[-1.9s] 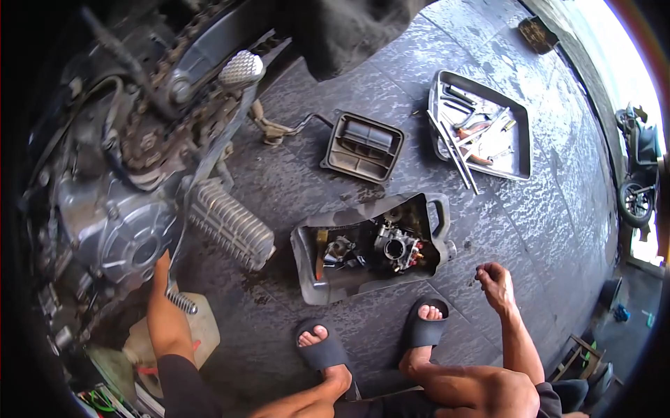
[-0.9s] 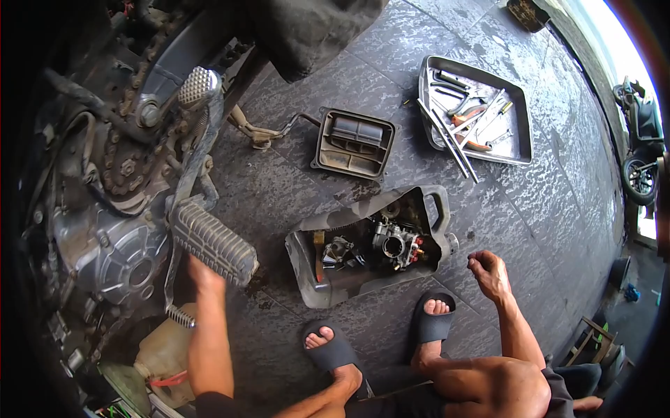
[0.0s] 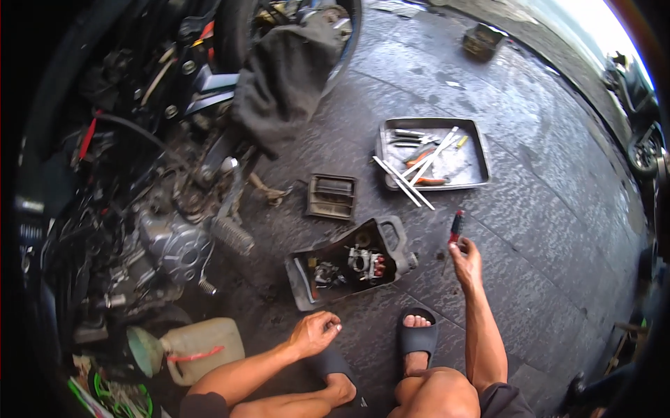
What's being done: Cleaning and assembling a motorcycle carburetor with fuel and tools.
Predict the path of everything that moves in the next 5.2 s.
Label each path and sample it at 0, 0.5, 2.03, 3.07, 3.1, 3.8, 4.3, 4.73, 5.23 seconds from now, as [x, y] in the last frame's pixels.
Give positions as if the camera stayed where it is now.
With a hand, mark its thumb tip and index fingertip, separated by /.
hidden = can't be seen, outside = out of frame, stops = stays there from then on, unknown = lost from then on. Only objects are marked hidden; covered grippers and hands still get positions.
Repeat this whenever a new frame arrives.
red and black handled screwdriver: [453, 238] [435, 222] stops
metal carburetor body: [365, 262] [365, 262] [365, 262] [303, 268] [299, 271] [274, 282] [270, 279] [273, 280] [285, 279]
small red-tipped cleaning brush: [312, 278] [312, 278] [312, 278] hidden hidden [313, 262] [319, 276] [352, 253] [352, 255]
left hand: [339, 327]/[337, 322] [311, 314]/[309, 311] [322, 280]/[321, 276] [320, 283]/[304, 263] [313, 284]/[298, 265] [278, 297]/[275, 278] [270, 297]/[265, 275] [274, 299]/[270, 275] [290, 298]/[285, 274]
right hand: [453, 247]/[460, 242] [460, 298]/[463, 291] [462, 276]/[470, 262] [372, 268]/[367, 259] [366, 267]/[362, 259] [329, 276]/[326, 269] [325, 272]/[321, 268] [359, 265]/[362, 263] [364, 264]/[363, 256]

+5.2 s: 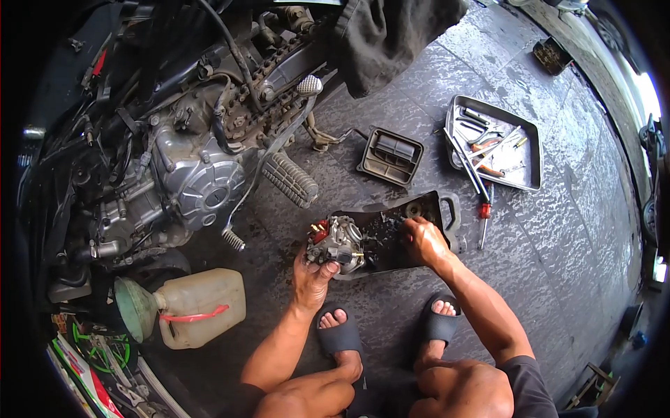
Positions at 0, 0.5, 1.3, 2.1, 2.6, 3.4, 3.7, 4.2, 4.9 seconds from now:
metal carburetor body: [335, 242] [347, 244] [346, 245] [347, 237] [354, 235] [355, 238] [356, 237] [355, 238] [350, 234]
small red-tipped cleaning brush: [398, 227] [399, 231] [405, 225] [415, 231] [410, 237] [411, 238] [414, 241] [414, 237] [409, 238]
left hand: [339, 266]/[329, 235] [327, 242]/[336, 236] [311, 241]/[340, 224] [326, 234]/[350, 224] [340, 233]/[361, 226] [333, 232]/[358, 226] [336, 232]/[363, 227] [342, 241]/[353, 224] [339, 235]/[347, 221]
right hand: [405, 238]/[407, 229] [385, 234]/[394, 227] [401, 236]/[400, 235] [403, 240]/[407, 231] [388, 246]/[388, 235] [388, 244]/[387, 234] [387, 253]/[385, 243] [389, 247]/[386, 239] [380, 260]/[382, 251]

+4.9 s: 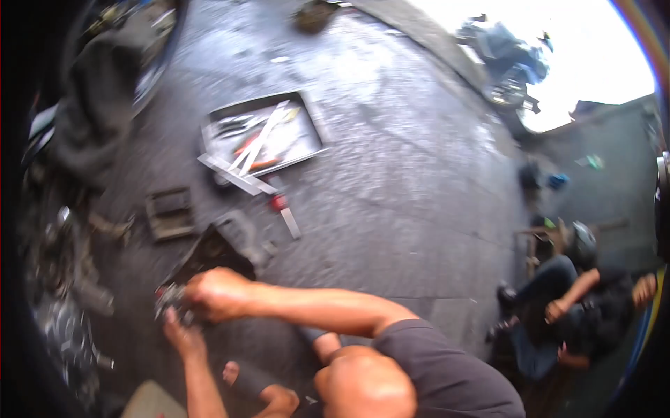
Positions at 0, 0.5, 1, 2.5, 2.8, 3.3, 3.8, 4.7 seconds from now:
small red-tipped cleaning brush: [212, 278] [212, 278] hidden hidden hidden [205, 303] [198, 293] [219, 268]
left hand: [168, 310]/[172, 291] [163, 307]/[169, 289] [165, 303]/[170, 289] [141, 320]/[154, 293] [145, 320]/[165, 292] [173, 305]/[169, 286] [167, 308]/[165, 286] [204, 323]/[161, 290]
right hand: [203, 312]/[200, 303] [222, 285]/[224, 279] [202, 302]/[202, 297] [227, 255]/[228, 249] [224, 272]/[214, 256] [204, 314]/[195, 307] [207, 301]/[199, 294] [211, 282]/[213, 279]

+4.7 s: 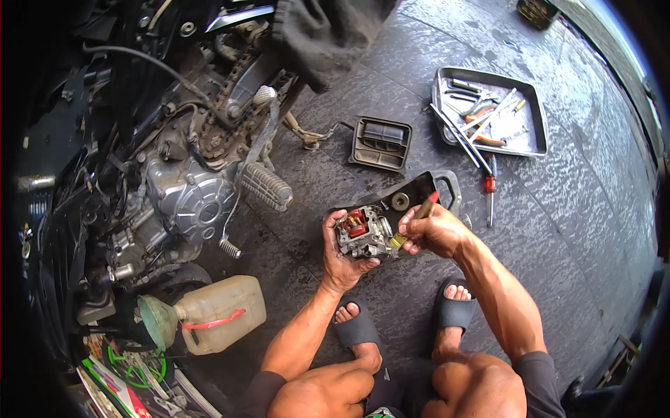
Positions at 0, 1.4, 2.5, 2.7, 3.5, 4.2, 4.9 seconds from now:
small red-tipped cleaning brush: [417, 218] [421, 215] [415, 225] [407, 231] [393, 224] [406, 217] [405, 222]
left hand: [380, 263]/[344, 210] [345, 235]/[351, 216] [343, 222]/[342, 226] [348, 224]/[347, 227] [365, 229]/[344, 222] [372, 234]/[346, 223] [353, 229]/[340, 223]

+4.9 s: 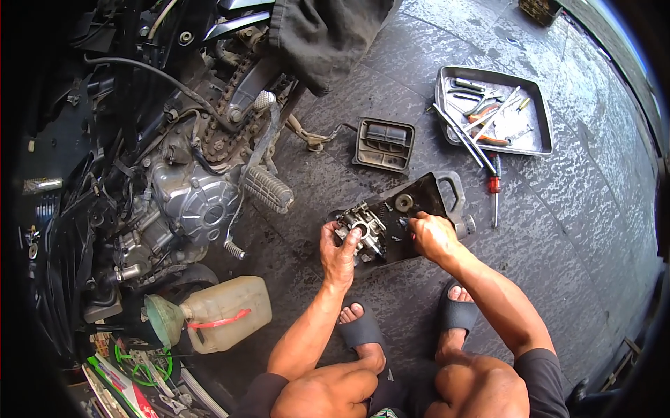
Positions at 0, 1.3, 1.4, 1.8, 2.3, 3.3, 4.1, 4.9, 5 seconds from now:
metal carburetor body: [360, 230] [358, 224] [358, 225] [355, 226] [361, 225] [388, 237] hidden [374, 271] [372, 273]
small red-tipped cleaning brush: [408, 223] [397, 239] [395, 249] [416, 218] [386, 239] hidden hidden hidden hidden
cut-open black jug tray holding bolts: [540, 10] [540, 10] [540, 10] [540, 10] [540, 10] [540, 10] outside [532, 41] [531, 42]
left hand: [356, 230]/[343, 224] [355, 220]/[349, 220] [354, 220]/[347, 220] [347, 223]/[342, 214] [358, 223]/[351, 215] [392, 239]/[374, 223] [374, 271]/[362, 252] [378, 281]/[358, 263] [378, 282]/[357, 265]
right hand: [416, 233]/[416, 229] [385, 241]/[386, 232] [385, 248]/[385, 240] [415, 228]/[417, 224] [391, 244]/[392, 234] [621, 159]/[621, 151] [550, 33]/[548, 32] [547, 56]/[542, 51] [546, 57]/[541, 51]

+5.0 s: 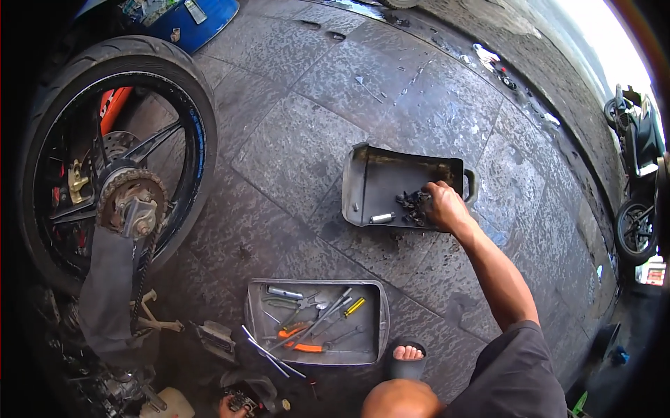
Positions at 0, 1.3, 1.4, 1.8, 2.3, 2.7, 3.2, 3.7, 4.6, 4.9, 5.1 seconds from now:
metal carburetor body: [242, 403] [241, 411] [240, 413] [239, 408] [238, 409] [236, 406] [221, 402] [212, 407] [225, 398] stops
small red-tipped cleaning brush: hidden hidden hidden hidden hidden hidden [262, 403] [262, 403] [252, 402] [252, 398] [243, 398]
silver metal cylinder: [382, 218] [377, 194] [384, 186] [462, 318] [456, 318] stops
left hand: [245, 411]/[231, 396] [244, 415]/[234, 406] [242, 416]/[232, 405] [238, 414]/[228, 402] [236, 414]/[228, 402] [236, 410]/[230, 397] [215, 403]/[218, 389] [201, 403]/[208, 400] [213, 395]/[223, 389] stops
right hand: [431, 201]/[428, 188] [387, 192]/[391, 188] [392, 192]/[399, 188] [457, 323]/[466, 326] [434, 346]/[446, 324] [447, 343]/[456, 320] [455, 391]/[466, 376] outside/[439, 416] [257, 398]/[262, 396] [255, 394]/[257, 392] [247, 395]/[252, 392]

